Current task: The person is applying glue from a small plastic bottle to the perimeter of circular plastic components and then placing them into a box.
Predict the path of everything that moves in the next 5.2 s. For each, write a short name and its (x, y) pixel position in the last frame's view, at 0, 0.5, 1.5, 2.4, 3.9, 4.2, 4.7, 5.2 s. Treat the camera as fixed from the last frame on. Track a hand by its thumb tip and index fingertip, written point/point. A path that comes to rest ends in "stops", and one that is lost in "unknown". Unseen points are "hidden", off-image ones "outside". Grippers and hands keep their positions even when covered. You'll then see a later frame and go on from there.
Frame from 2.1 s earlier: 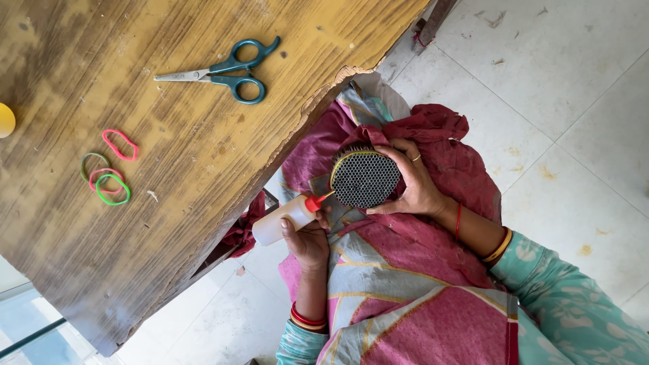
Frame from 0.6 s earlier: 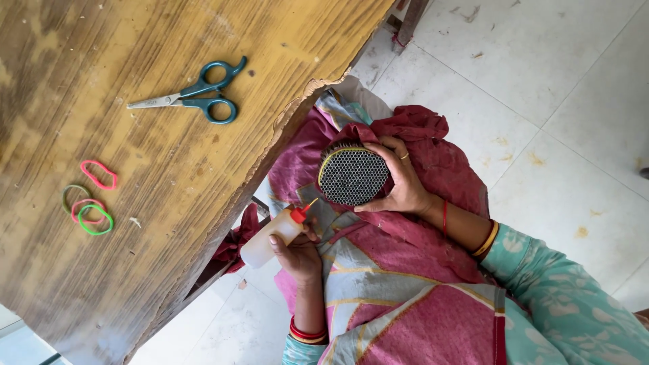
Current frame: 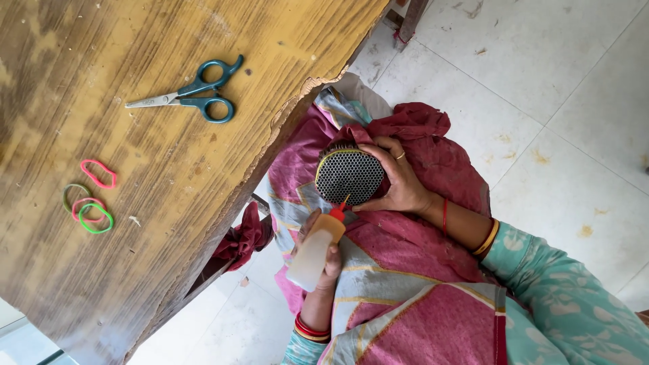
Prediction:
translucent glue bottle with red nozzle: (316, 251) (338, 243) (293, 235) (276, 220) (292, 241) (308, 240) (313, 239) (324, 232)
left hand: (336, 244)/(314, 213) (355, 229)/(326, 206) (299, 234)/(301, 211) (271, 222)/(295, 198) (306, 237)/(293, 207) (327, 223)/(301, 202) (332, 222)/(298, 203) (342, 212)/(319, 198)

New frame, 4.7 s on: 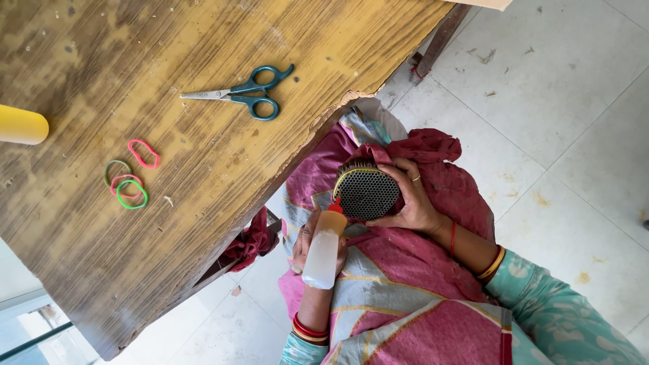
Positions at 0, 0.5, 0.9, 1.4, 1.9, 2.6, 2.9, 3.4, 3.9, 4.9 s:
translucent glue bottle with red nozzle: (326, 247) (337, 241) (314, 237) (292, 226) (303, 238) (341, 248) (331, 253) (318, 247) (354, 249) (298, 232)
round bristle bundle with yellow band: (366, 192) (365, 194) (366, 194) (370, 187) (369, 188) (366, 191) (367, 191) (368, 189) (365, 190) (406, 163)
dark red cloth rag: (444, 182) (446, 182) (447, 183) (447, 185) (446, 185) (447, 183) (447, 183) (447, 183) (447, 181) (471, 200)
left hand: (345, 233)/(316, 211) (357, 224)/(337, 207) (333, 231)/(315, 203) (286, 226)/(311, 209) (310, 239)/(315, 215) (363, 235)/(343, 214) (355, 244)/(333, 215) (335, 245)/(325, 216) (376, 239)/(351, 211) (298, 235)/(315, 209)
right hand: (371, 225)/(383, 168) (371, 228)/(380, 171) (371, 227)/(380, 170) (370, 223)/(387, 163) (369, 222)/(386, 165) (369, 224)/(380, 171) (370, 224)/(382, 168) (370, 224)/(384, 165) (371, 222)/(380, 169) (399, 205)/(427, 125)

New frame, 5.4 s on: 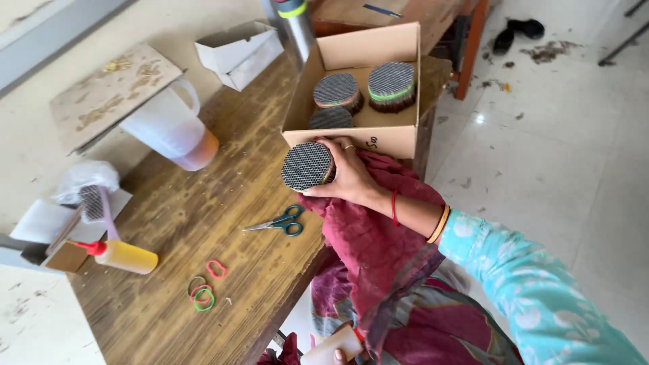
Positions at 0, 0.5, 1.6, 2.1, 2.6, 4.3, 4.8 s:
translucent glue bottle with red nozzle: (311, 349) (297, 308) (279, 253) (281, 284) (284, 319) hidden hidden
round bristle bundle with yellow band: (308, 167) (298, 130) outside outside outside stops
round bristle bundle with green band: (391, 85) (391, 85) (391, 85) (391, 85) (391, 85) (391, 85) (361, 79)
dark red cloth rag: (377, 231) (358, 210) (358, 210) (358, 210) (358, 210) (475, 80) (436, 114)
right hand: (306, 192)/(316, 137) (354, 132)/(356, 108) (438, 6)/outside outside (553, 160)/(538, 159) (375, 59)/(393, 33) (355, 100)/(368, 48)

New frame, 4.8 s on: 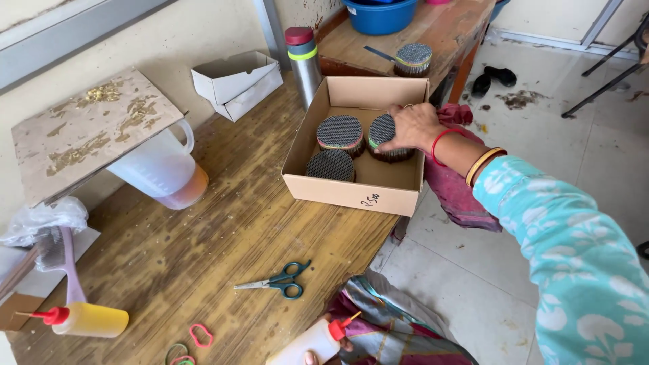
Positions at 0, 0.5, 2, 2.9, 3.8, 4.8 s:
round bristle bundle with green band: (390, 136) (422, 193) outside outside outside outside
dark red cloth rag: (458, 177) (446, 226) outside outside stops
right hand: (382, 154)/(399, 111) (430, 179)/(431, 123) outside outside outside outside

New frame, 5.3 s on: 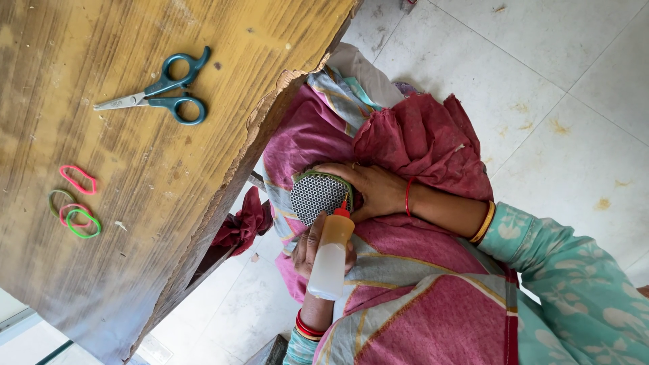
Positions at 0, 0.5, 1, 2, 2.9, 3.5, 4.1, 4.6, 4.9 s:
translucent glue bottle with red nozzle: (331, 254) (332, 256) (331, 261) (331, 268) (314, 267) (320, 250) (321, 256) stops
left hand: (345, 236)/(324, 216) (347, 238)/(327, 219) (348, 242)/(326, 222) (350, 252)/(322, 227) (337, 252)/(315, 228) (337, 232)/(313, 211) (340, 238)/(314, 215) stops

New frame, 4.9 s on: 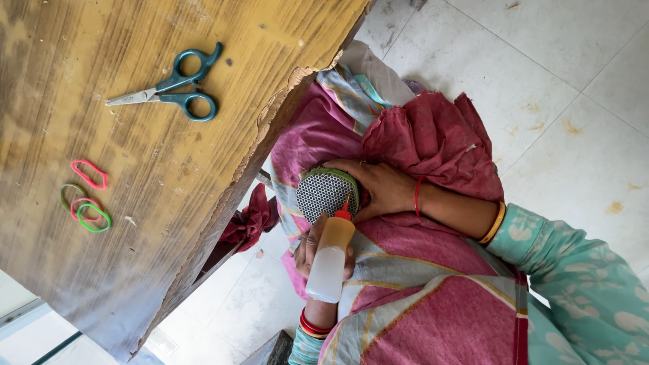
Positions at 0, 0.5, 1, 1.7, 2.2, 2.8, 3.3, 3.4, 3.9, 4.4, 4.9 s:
translucent glue bottle with red nozzle: (330, 258) (331, 260) (332, 261) (331, 265) (333, 271) (337, 270) (320, 251) (323, 249) stops
left hand: (349, 239)/(324, 216) (350, 242)/(327, 220) (351, 245)/(329, 223) (349, 248)/(328, 227) (352, 253)/(328, 231) (353, 254)/(330, 231) (340, 238)/(315, 213) (341, 234)/(317, 210) (342, 231)/(324, 212) (343, 234)/(321, 213) (342, 235)/(318, 213)

